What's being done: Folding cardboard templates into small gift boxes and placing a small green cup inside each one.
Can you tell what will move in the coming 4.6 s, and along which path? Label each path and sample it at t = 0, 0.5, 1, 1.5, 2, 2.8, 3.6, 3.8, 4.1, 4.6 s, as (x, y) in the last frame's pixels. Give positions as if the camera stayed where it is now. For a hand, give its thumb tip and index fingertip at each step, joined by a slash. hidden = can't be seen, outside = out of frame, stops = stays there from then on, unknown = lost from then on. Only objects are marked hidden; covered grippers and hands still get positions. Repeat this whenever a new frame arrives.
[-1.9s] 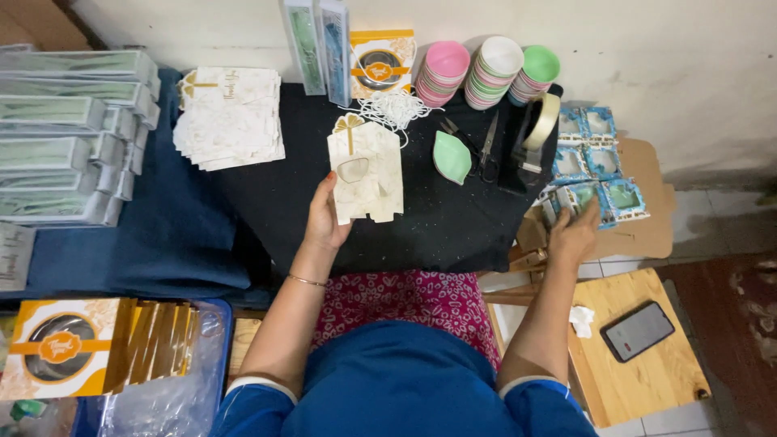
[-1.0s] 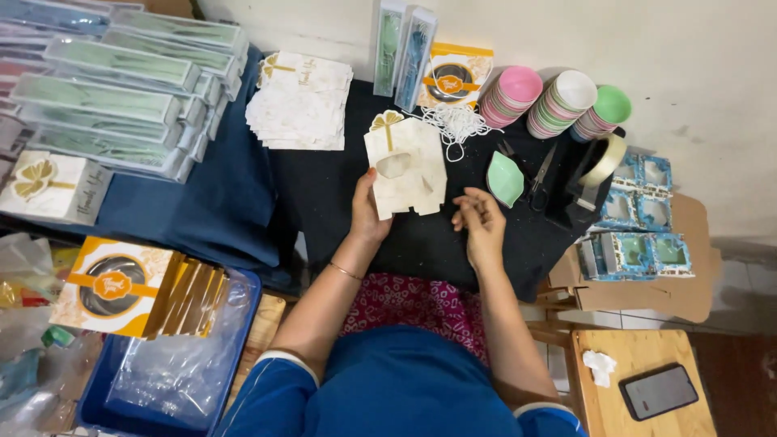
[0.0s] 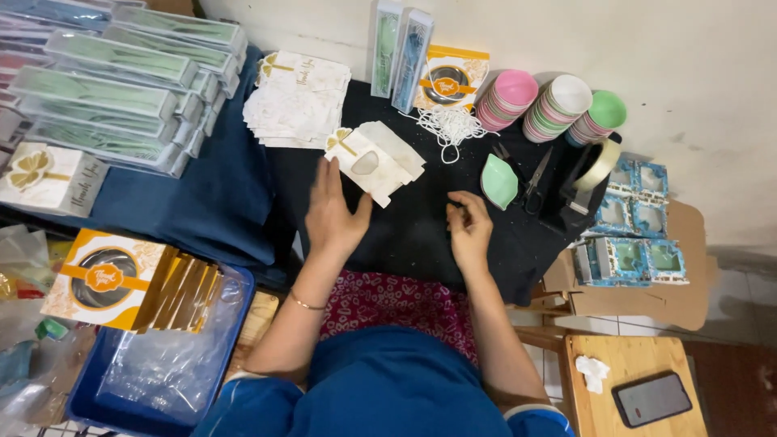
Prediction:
left hand: (369, 194)/(334, 158) (417, 192)/(407, 165) (424, 183)/(408, 152) (435, 221)/(430, 188) (434, 220)/(430, 188) (393, 192)/(367, 162) (414, 212)/(409, 178) (418, 216)/(416, 188) (418, 213)/(411, 184) (418, 212)/(406, 181)
right hand: (451, 205)/(450, 195) (448, 208)/(443, 201) (448, 211)/(442, 204) stops

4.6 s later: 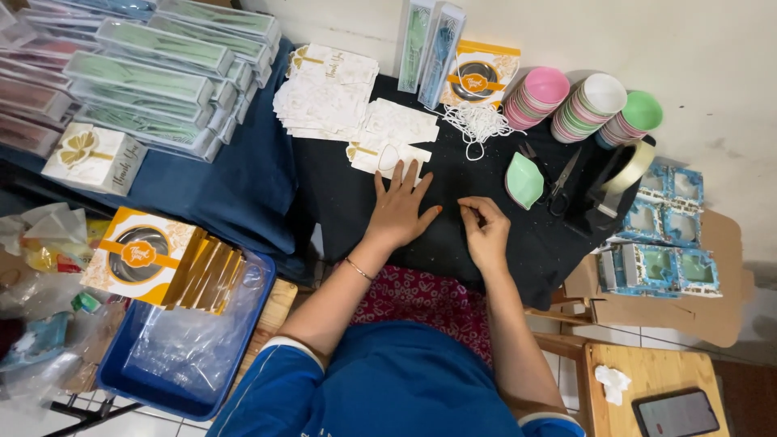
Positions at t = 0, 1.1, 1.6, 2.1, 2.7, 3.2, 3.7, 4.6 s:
left hand: (438, 208)/(429, 177) (437, 208)/(427, 177) (438, 208)/(429, 177) (437, 208)/(428, 178) (435, 207)/(426, 180) (426, 201)/(420, 176) (415, 188)/(393, 162) (438, 138)/(416, 112)

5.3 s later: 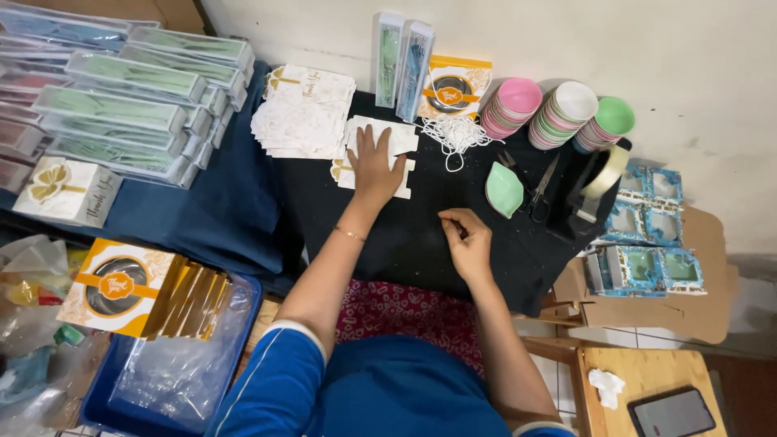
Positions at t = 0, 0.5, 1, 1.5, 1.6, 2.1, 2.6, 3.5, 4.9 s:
blue patterned window gift box: hidden hidden hidden hidden hidden hidden hidden (375, 134) (461, 220)
flat blue patterned box template: hidden hidden hidden hidden hidden hidden hidden (419, 158) (396, 169)
left hand: (405, 158)/(389, 130) (397, 186)/(382, 161) (399, 187)/(384, 163) (406, 185)/(392, 146) (413, 195)/(395, 159) (408, 193)/(396, 159) (397, 194)/(385, 168) (379, 167)/(364, 147) (426, 227)/(431, 213)
right hand: (446, 222)/(439, 218) (469, 214)/(463, 207) (486, 211)/(484, 210) (482, 210)/(492, 189) (476, 211)/(487, 191) (479, 211)/(490, 192) (480, 211)/(491, 194) (481, 212)/(488, 199) (468, 239)/(501, 211)

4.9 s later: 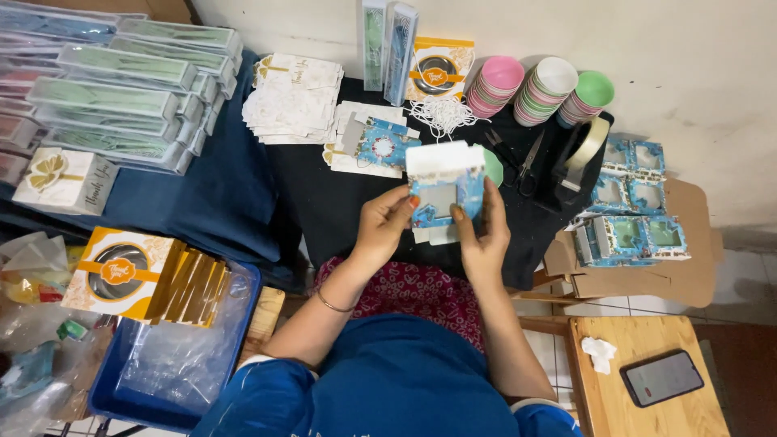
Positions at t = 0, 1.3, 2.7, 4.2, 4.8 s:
blue patterned window gift box: (446, 193) (435, 208) (439, 209) (464, 233) (459, 232)
left hand: (412, 202)/(417, 189) (413, 211)/(412, 190) (414, 236)/(386, 169) (460, 226)/(483, 190) (456, 223)/(457, 200)
right hand: (453, 210)/(483, 181) (481, 224)/(479, 193) (466, 238)/(476, 216) (491, 213)/(509, 173) (491, 212)/(488, 211)

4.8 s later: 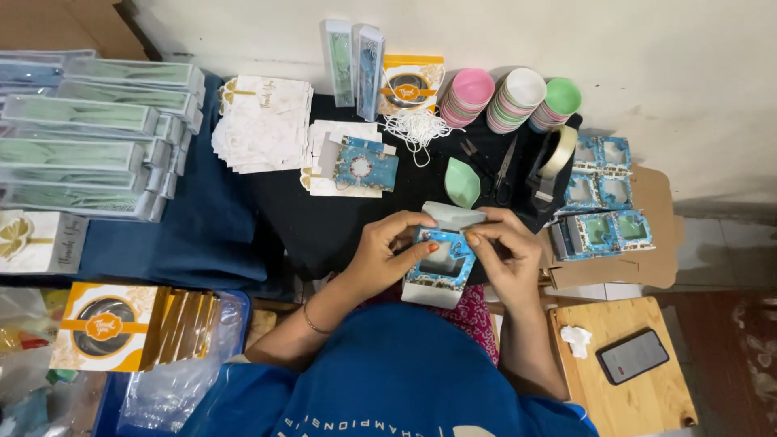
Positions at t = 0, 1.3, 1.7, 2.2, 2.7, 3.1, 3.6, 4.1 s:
blue patterned window gift box: (439, 256) (420, 266) (420, 270) (422, 270) (430, 256) (432, 243) (433, 231) (430, 225)
left hand: (436, 248)/(435, 224) (425, 246)/(431, 220) (426, 245)/(432, 226) (430, 250)/(439, 229) (443, 245)/(434, 215) (449, 256)/(432, 198) (444, 246)/(432, 191) (449, 241)/(435, 188)
right hand: (470, 232)/(468, 232) (448, 243)/(442, 234) (444, 245)/(442, 237) (446, 244)/(442, 238) (444, 219)/(443, 216) (437, 221)/(439, 218) (436, 233)/(444, 208) (438, 235)/(440, 208)

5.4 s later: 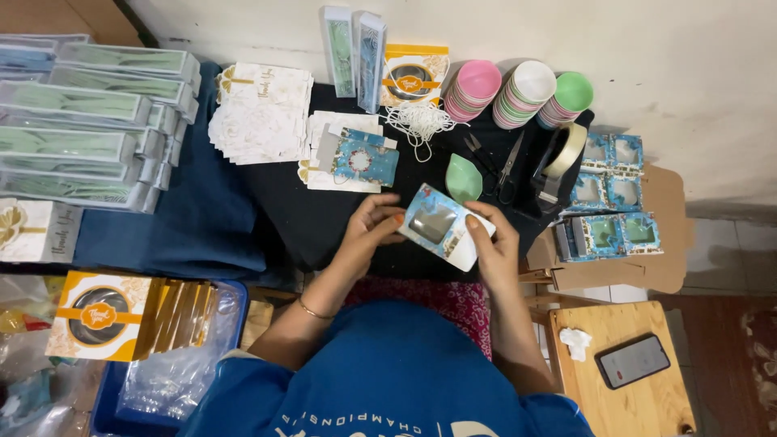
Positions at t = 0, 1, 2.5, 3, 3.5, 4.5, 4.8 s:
blue patterned window gift box: (436, 223) (376, 226) (421, 239) (431, 237) (438, 238) (438, 244) (439, 257)
green leaf-shaped cup: (464, 178) (459, 189) (476, 228) (471, 227) (471, 225) (418, 239) (418, 250)
left hand: (404, 218)/(398, 199) (356, 223)/(365, 202) (393, 225)/(401, 201) (403, 228)/(404, 197) (408, 233)/(408, 197) (410, 238)/(411, 202) (414, 243)/(419, 207)
right hand: (464, 220)/(463, 203) (475, 188)/(482, 177) (511, 221)/(502, 218) (502, 230)/(507, 236) (507, 231)/(509, 240) (492, 265)/(495, 256) (485, 291)/(491, 275)

